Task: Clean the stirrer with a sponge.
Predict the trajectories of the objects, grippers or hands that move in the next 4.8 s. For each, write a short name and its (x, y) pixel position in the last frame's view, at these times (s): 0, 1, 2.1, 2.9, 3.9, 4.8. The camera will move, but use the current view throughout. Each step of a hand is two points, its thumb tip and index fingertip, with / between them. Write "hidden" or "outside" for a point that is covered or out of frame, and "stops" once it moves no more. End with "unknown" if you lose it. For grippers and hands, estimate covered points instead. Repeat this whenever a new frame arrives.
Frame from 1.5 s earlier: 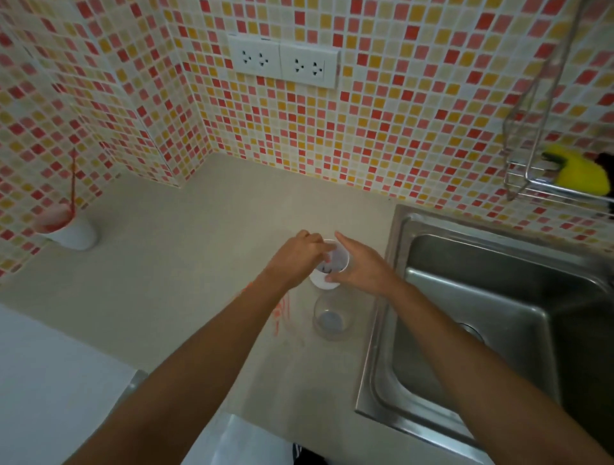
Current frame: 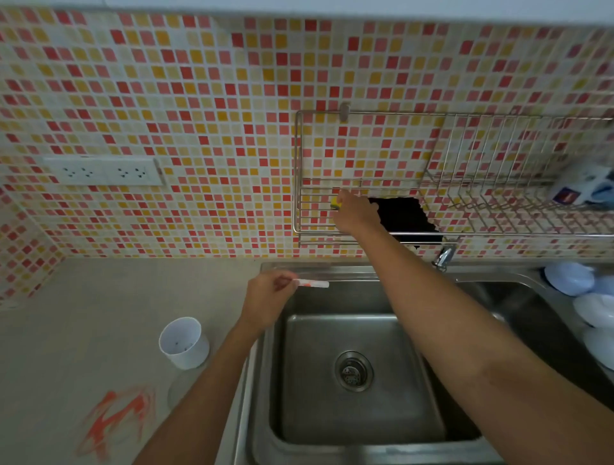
white stirrer stick: (311, 283) (386, 281) (390, 290) (394, 283) (393, 285) (404, 296)
yellow sponge: (338, 202) (402, 273) (395, 291) (398, 279) (398, 280) (406, 293)
left hand: (295, 282)/(298, 278) (381, 283)/(383, 280) (394, 294)/(394, 284) (385, 279)/(384, 281) (390, 277)/(390, 284) (396, 285)/(400, 300)
right hand: (336, 214)/(339, 199) (397, 289)/(397, 259) (391, 295)/(386, 280) (404, 289)/(398, 266) (401, 290)/(398, 269) (411, 301)/(408, 291)

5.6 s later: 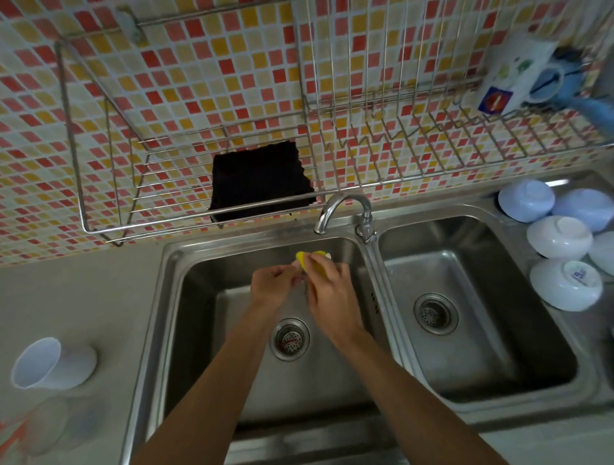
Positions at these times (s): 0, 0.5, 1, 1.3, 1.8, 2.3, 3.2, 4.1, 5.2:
white stirrer stick: (308, 266) (335, 259) (330, 258) (322, 258) (321, 261) (292, 276) (277, 292) (224, 339) outside
yellow sponge: (309, 261) (368, 239) (354, 248) (356, 246) (354, 245) (338, 258) (374, 231) (273, 291) (190, 189)
left hand: (299, 264)/(304, 276) (322, 258)/(322, 256) (326, 255)/(327, 248) (317, 251)/(319, 244) (316, 253)/(320, 245) (283, 264)/(280, 261) (269, 284)/(266, 274) (224, 339)/(223, 335) outside
right hand: (311, 278)/(306, 255) (365, 247)/(372, 229) (352, 255)/(358, 231) (356, 253)/(357, 229) (356, 252)/(354, 231) (338, 265)/(331, 242) (367, 233)/(366, 224) (257, 297)/(266, 304) (83, 330)/(87, 312)

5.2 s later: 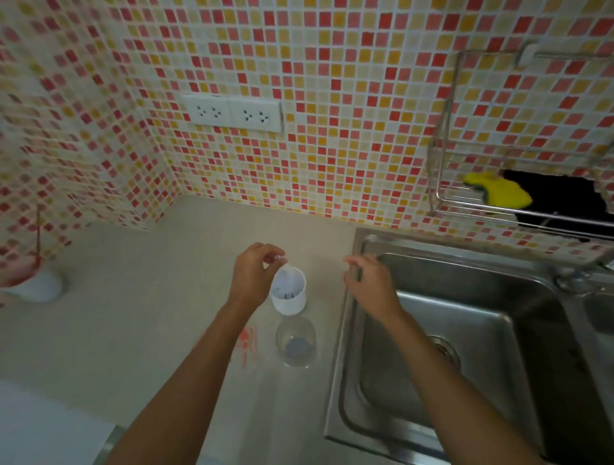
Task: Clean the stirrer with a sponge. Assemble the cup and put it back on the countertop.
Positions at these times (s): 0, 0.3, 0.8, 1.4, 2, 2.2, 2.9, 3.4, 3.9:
white stirrer stick: (282, 266) (276, 283) (283, 286) (316, 294) hidden hidden hidden hidden hidden
white cup top: (288, 290) (287, 290) (289, 289) (335, 312) (294, 316) (284, 315) (291, 320) stops
clear cup base: (296, 341) (296, 341) (296, 341) (291, 340) (282, 329) (279, 334) (281, 339) hidden hidden
black cloth: (561, 203) (561, 203) (561, 203) (561, 203) (561, 203) (561, 203) (561, 203) (561, 203) (526, 201)
left hand: (280, 260)/(281, 256) (276, 277)/(276, 274) (282, 281)/(285, 280) (293, 370)/(278, 317) (301, 348)/(291, 310) (303, 349)/(288, 304) (296, 344)/(284, 308) (264, 277)/(267, 279) (504, 221)/(481, 175)
right hand: (345, 273)/(345, 259) (294, 308)/(301, 280) (278, 313)/(290, 276) (330, 333)/(343, 297) (297, 334)/(298, 281) (287, 332)/(284, 284) (285, 343)/(283, 292) (361, 290)/(378, 255) (559, 190)/(567, 173)

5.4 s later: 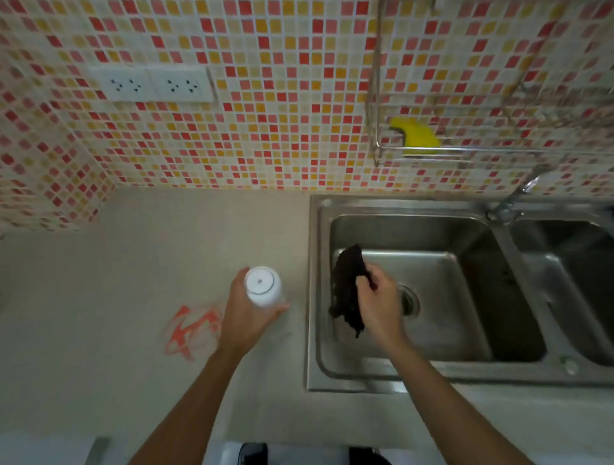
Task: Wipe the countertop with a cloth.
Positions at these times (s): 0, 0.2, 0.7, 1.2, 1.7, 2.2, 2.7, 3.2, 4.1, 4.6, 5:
white cup top: (263, 287) (263, 290) (231, 264) (123, 260) (110, 256) (112, 256) (111, 255) (120, 240) (111, 221) (122, 236) (138, 220)
black cloth: (349, 288) (312, 344) (315, 315) (254, 370) (231, 381) (234, 358) (252, 286) (250, 244) (198, 337) (237, 235) (222, 359)
left hand: (290, 307)/(256, 273) (286, 318)/(251, 275) (251, 290)/(221, 252) (149, 280)/(112, 247) (136, 274)/(98, 245) (138, 273)/(99, 248) (138, 270)/(96, 249) (147, 254)/(106, 235) (136, 236)/(97, 218) (146, 251)/(110, 233) (161, 235)/(128, 216)
right hand: (359, 277)/(349, 272) (307, 335)/(307, 325) (286, 313)/(295, 294) (211, 366)/(227, 341) (187, 379)/(203, 349) (190, 357)/(205, 329) (215, 285)/(226, 266) (217, 239)/(228, 225) (159, 335)/(168, 307) (206, 230)/(218, 217) (181, 353)/(195, 322)

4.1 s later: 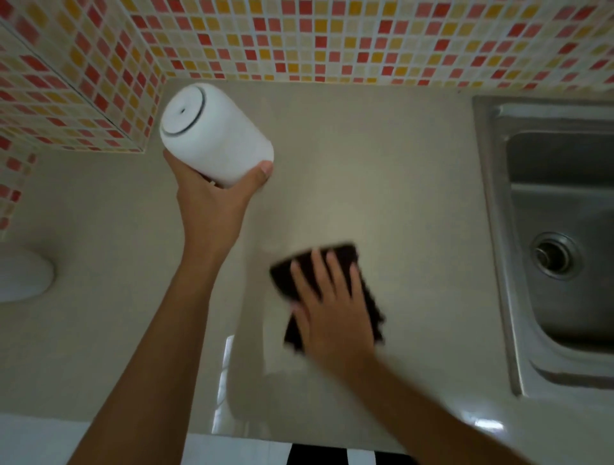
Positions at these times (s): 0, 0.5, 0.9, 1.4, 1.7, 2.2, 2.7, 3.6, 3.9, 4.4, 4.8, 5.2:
white cup top: (216, 134) (234, 162) (259, 131) (254, 132) (298, 129) (338, 174) (372, 212) (371, 224) stops
black cloth: (325, 297) (347, 155) (369, 327) (315, 266) (449, 227) (395, 367) (469, 238) (528, 315) outside outside outside outside
left hand: (267, 164)/(188, 128) (280, 189)/(210, 155) (304, 162)/(236, 124) (303, 159)/(232, 124) (345, 161)/(277, 122) (375, 209)/(317, 159) (405, 246)/(351, 195) (548, 317)/(522, 280) outside unknown
right hand: (297, 306)/(299, 266) (325, 148)/(334, 126) (335, 333)/(343, 290) (288, 265)/(299, 231) (418, 220)/(431, 194) (361, 372)/(371, 324) (444, 231)/(462, 206) (560, 281)/(562, 288) outside unknown

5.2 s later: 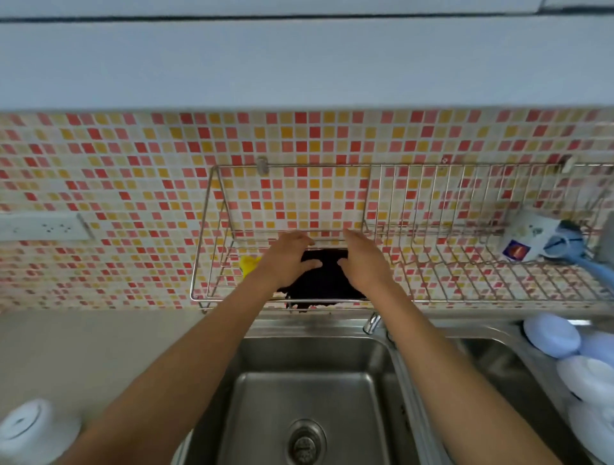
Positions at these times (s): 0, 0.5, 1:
left hand: (320, 259)/(312, 237) (276, 280)/(275, 256) (271, 292)/(263, 261)
right hand: (343, 259)/(344, 231) (327, 278)/(332, 260) (330, 294)/(338, 280)

